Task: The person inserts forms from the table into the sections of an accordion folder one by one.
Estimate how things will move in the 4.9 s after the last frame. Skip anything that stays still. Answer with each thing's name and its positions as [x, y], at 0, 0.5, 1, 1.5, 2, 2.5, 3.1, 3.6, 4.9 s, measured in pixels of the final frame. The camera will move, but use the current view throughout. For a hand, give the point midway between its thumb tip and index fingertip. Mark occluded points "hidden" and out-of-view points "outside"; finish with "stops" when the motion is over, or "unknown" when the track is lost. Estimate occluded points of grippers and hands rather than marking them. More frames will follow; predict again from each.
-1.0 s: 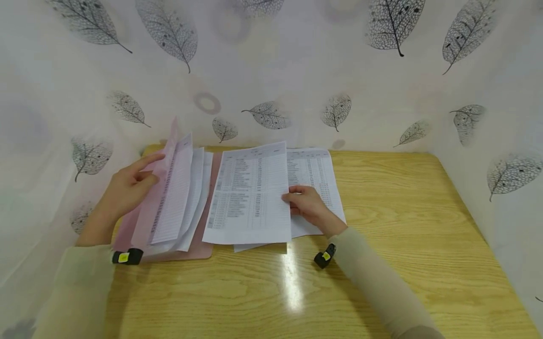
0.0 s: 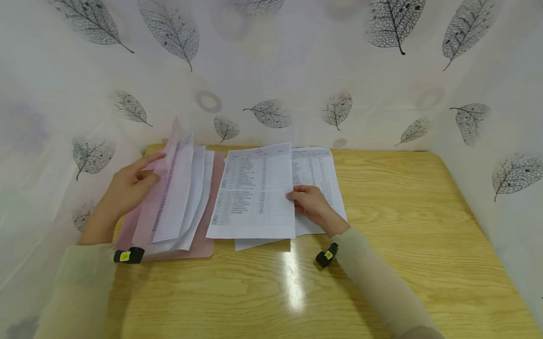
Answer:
white printed form: [255, 191] [254, 191] [246, 194] [244, 195] [238, 196] [230, 197] [224, 196] [217, 198] [209, 202]
right hand: [288, 191] [287, 191] [279, 193] [276, 195] [271, 195] [259, 194] [255, 193] [239, 197] [214, 202]

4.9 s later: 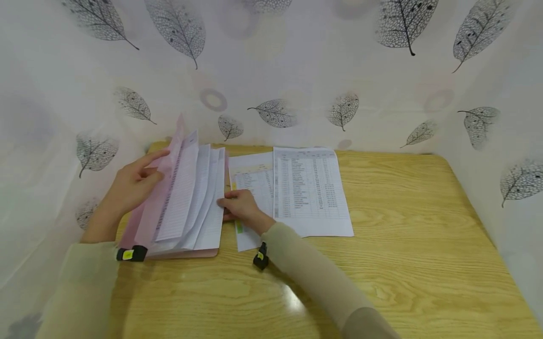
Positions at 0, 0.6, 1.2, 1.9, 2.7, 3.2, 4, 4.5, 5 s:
right hand: [217, 201] [219, 204] [212, 204] [216, 204] [239, 194] [261, 187] [306, 174] [336, 167] [341, 165]

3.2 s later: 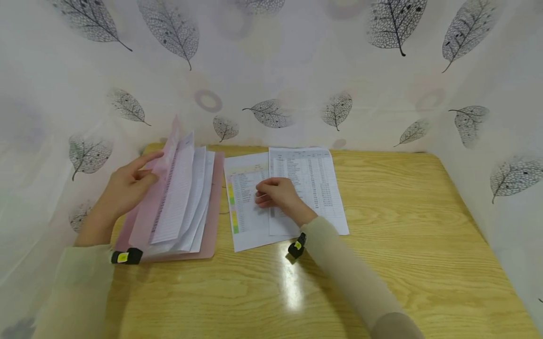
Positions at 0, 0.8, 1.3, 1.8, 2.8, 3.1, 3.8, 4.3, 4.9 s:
white printed form: [305, 189] [305, 189] [305, 189] [304, 189] [302, 190] [304, 190] [297, 196] [280, 192] [264, 195]
right hand: [256, 187] [301, 174] [330, 167] [335, 165] [333, 168] [334, 166] [329, 173] [313, 171] [298, 175]

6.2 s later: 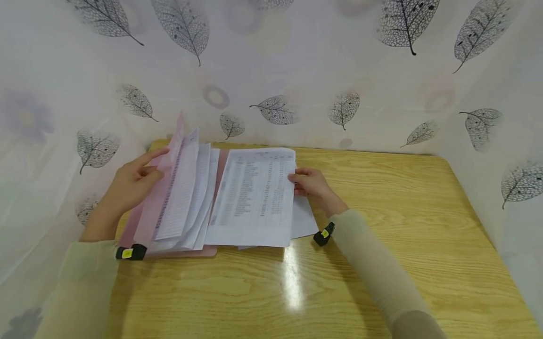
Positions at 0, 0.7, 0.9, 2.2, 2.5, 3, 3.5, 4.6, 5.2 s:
right hand: [289, 174] [288, 172] [287, 170] [283, 164] [285, 164] [283, 165] [282, 163] [287, 161] [289, 167]

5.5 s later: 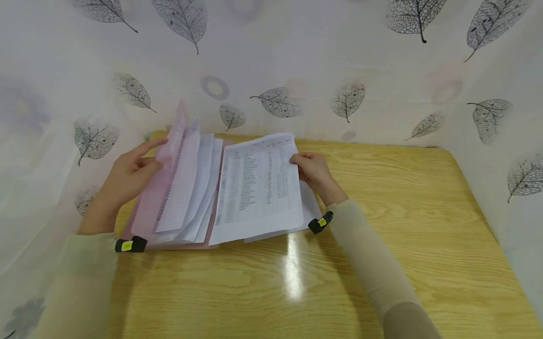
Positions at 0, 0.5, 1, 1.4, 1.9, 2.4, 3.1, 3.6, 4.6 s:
white printed form: [258, 188] [254, 188] [252, 188] [253, 185] [255, 185] [252, 189] [249, 193] [250, 188] [249, 182]

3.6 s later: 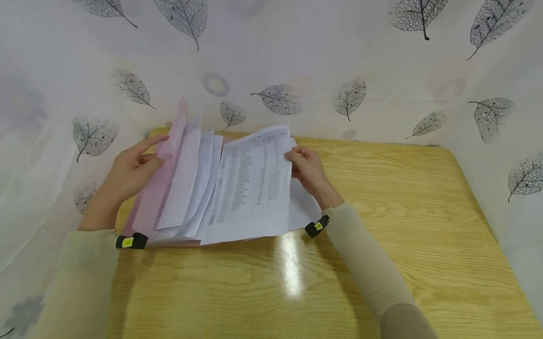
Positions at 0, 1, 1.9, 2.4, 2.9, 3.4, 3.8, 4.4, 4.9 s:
white printed form: [250, 186] [249, 180] [238, 187] [229, 187] [225, 190] [221, 191] [219, 191] [217, 191] [212, 194]
right hand: [286, 155] [285, 154] [270, 159] [258, 160] [243, 163] [232, 164] [228, 168] [225, 177] [216, 176]

